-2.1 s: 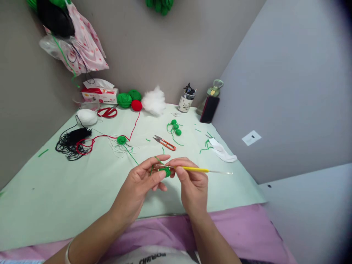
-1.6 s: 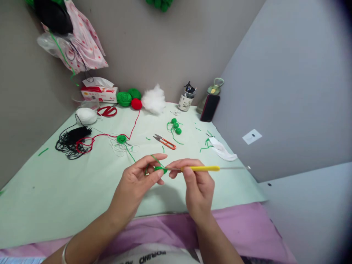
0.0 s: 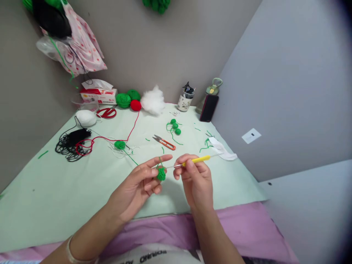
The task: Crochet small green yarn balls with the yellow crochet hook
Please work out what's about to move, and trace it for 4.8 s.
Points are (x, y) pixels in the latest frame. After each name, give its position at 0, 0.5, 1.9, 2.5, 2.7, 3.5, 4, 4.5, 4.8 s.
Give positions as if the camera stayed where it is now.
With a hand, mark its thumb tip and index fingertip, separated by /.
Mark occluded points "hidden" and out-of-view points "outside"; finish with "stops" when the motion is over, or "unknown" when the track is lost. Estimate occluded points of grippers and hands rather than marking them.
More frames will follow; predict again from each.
yellow crochet hook: (197, 160) (197, 160) (197, 169) (194, 191) (195, 188) (195, 167) (202, 176) (198, 177) (174, 204)
small loose green yarn ball: (120, 145) (120, 145) (120, 145) (120, 145) (125, 149) (128, 146) stops
left hand: (163, 168)/(170, 157) (165, 167)/(166, 155) (166, 167)/(166, 153) (165, 169)/(162, 151) (164, 165)/(165, 153) (166, 167)/(167, 153) (164, 168)/(163, 153) (163, 167)/(162, 152) (165, 166)/(165, 153)
right hand: (186, 159)/(179, 163) (185, 159)/(175, 164) (180, 165)/(172, 166) (173, 179)/(163, 173) (177, 174)/(167, 169) (180, 164)/(171, 165) (180, 173)/(169, 170) (177, 172)/(169, 169) (171, 181)/(160, 174)

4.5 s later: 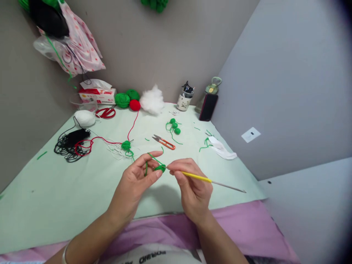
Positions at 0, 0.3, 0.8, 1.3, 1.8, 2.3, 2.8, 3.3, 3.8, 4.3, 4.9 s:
yellow crochet hook: (197, 177) (173, 204) (200, 170) (206, 181) (200, 168) (197, 166) (202, 167) (209, 177) (197, 187) (198, 160) (206, 177)
small green crochet piece: (161, 168) (162, 169) (162, 171) (161, 174) (160, 172) (164, 175) (163, 173) (160, 171) (163, 172) (165, 171) (161, 168)
left hand: (162, 167)/(161, 152) (164, 166)/(164, 153) (163, 168)/(164, 155) (164, 172)/(164, 153) (163, 169)/(165, 157) (166, 172)/(169, 159) (163, 169)/(160, 147) (163, 167)/(165, 153) (165, 166)/(168, 157) (166, 168)/(167, 157) (164, 164)/(165, 152)
right hand: (176, 171)/(168, 169) (170, 181)/(158, 174) (181, 167)/(171, 168) (183, 175)/(175, 174) (183, 166)/(176, 168) (182, 165)/(175, 166) (187, 166)/(178, 169) (183, 172)/(174, 169) (177, 175)/(170, 169) (187, 160)/(178, 164) (182, 171)/(173, 167)

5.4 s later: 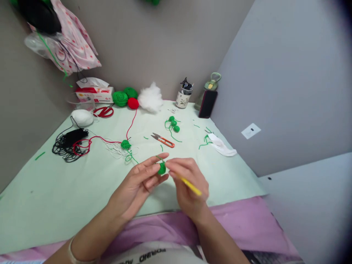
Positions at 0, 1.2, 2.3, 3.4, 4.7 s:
yellow crochet hook: (191, 186) (202, 168) (194, 188) (186, 205) (202, 167)
small green crochet piece: (162, 169) (161, 168) (168, 173) (164, 168) (162, 169)
left hand: (163, 161)/(167, 153) (163, 167)/(162, 154) (169, 168)/(166, 152) (166, 165)/(163, 150) (164, 168)/(165, 155)
right hand: (176, 171)/(166, 166) (185, 166)/(176, 166) (172, 175)/(165, 169) (173, 182)/(165, 174) (185, 166)/(175, 166)

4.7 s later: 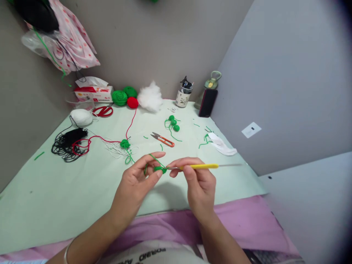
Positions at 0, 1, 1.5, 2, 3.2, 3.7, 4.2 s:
yellow crochet hook: (201, 166) (195, 182) (196, 160) (201, 186) (195, 165) (198, 164) (205, 178)
right hand: (184, 166)/(175, 166) (177, 171)/(169, 167) (185, 159)/(176, 163) (180, 177)/(171, 171) (181, 164)/(173, 165) (183, 165)/(174, 166) (184, 174)/(175, 171)

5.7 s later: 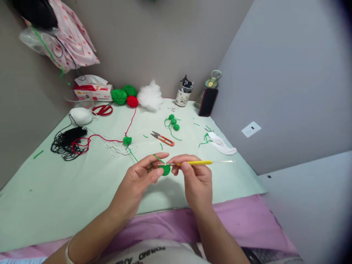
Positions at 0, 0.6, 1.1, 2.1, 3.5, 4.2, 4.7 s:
yellow crochet hook: (197, 163) (197, 186) (199, 168) (197, 158) (200, 160) (200, 164) (187, 196)
right hand: (181, 162)/(172, 163) (176, 176)/(165, 171) (181, 165)/(172, 165) (186, 156)/(176, 161) (185, 160)/(177, 161) (186, 163)/(176, 165) (175, 176)/(165, 170)

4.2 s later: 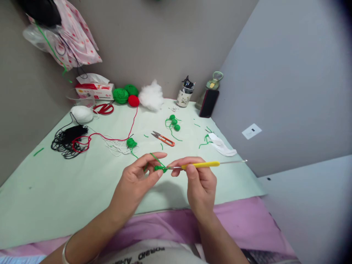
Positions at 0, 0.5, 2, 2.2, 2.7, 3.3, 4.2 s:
yellow crochet hook: (202, 165) (188, 196) (211, 168) (212, 174) (208, 174) (200, 172) (197, 192)
small green crochet piece: (161, 169) (166, 174) (164, 171) (164, 171) (165, 172) (169, 177) (167, 172)
left hand: (163, 168)/(165, 157) (166, 165)/(165, 151) (165, 167)/(168, 164) (165, 166)/(168, 164) (167, 168)/(169, 166) (172, 173)/(167, 147) (168, 166)/(169, 153)
right hand: (188, 163)/(178, 165) (176, 176)/(167, 169) (192, 163)/(185, 162) (192, 166)/(184, 165) (187, 168)/(180, 167) (179, 170)/(174, 168) (178, 175)/(170, 171)

